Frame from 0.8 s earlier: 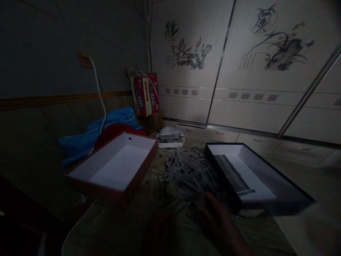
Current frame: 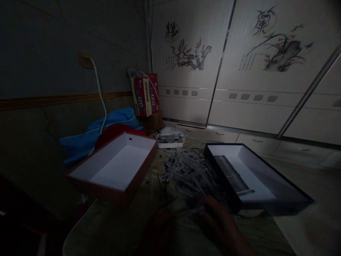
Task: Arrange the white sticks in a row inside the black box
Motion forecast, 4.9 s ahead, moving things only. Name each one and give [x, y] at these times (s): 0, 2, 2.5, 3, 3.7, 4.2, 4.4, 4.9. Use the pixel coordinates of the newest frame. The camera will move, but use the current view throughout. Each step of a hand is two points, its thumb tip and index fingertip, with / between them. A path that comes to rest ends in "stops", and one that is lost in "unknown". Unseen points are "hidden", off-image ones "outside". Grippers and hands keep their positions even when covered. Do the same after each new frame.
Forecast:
translucent white pen stick: [189, 211] [250, 166] hidden hidden [244, 192] stops
translucent white pen stick: [152, 187] [152, 187] [152, 187] [152, 187] [151, 192] [150, 195] [150, 192] [154, 190]

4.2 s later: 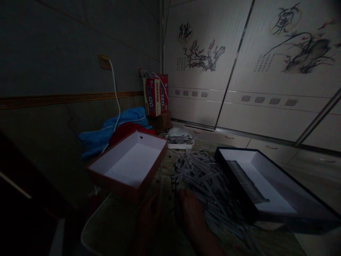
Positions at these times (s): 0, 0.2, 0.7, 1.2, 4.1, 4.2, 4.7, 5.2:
translucent white pen stick: [161, 193] [161, 191] [165, 189] [177, 196] [173, 214] [172, 214] hidden hidden
left hand: [159, 201]/[160, 195] [160, 200]/[161, 197] [168, 200]/[166, 194] [181, 209]/[181, 201] [174, 231]/[171, 223] [172, 230]/[169, 223] [165, 221]/[162, 217] unknown
right hand: [182, 202]/[177, 199] [180, 197]/[177, 194] [207, 199]/[205, 198] unknown

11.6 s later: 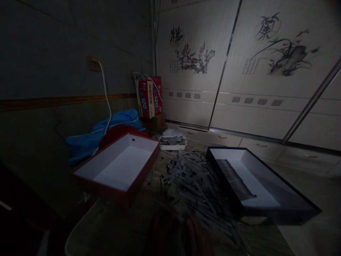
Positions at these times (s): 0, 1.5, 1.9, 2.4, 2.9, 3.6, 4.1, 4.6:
translucent white pen stick: [168, 208] [168, 209] [168, 209] [168, 210] [164, 211] [153, 199] [176, 210] [185, 217]
left hand: [171, 210]/[172, 209] [173, 213]/[172, 211] [175, 219]/[173, 215] [175, 216]/[173, 214] [167, 214]/[166, 214] [156, 209]/[157, 206] [168, 214]/[168, 205] [175, 220]/[175, 208]

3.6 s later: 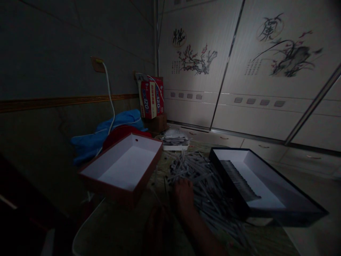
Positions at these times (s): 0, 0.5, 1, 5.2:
translucent white pen stick: [158, 199] [182, 210] [192, 217] hidden
left hand: [162, 209]/[162, 206] [175, 214]/[174, 205] [181, 220]/[181, 208] [179, 233]/[179, 223]
right hand: [177, 188]/[175, 187] [208, 214]/[205, 205] [208, 223]/[204, 217] [206, 225]/[199, 223]

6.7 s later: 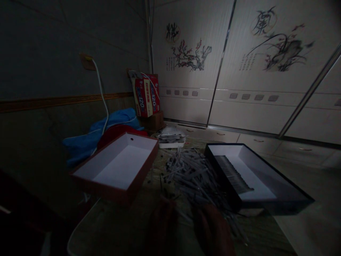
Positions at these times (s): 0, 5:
left hand: [172, 205]/[173, 204] [157, 216]/[159, 213]
right hand: [199, 215]/[194, 214] [176, 196]/[170, 196]

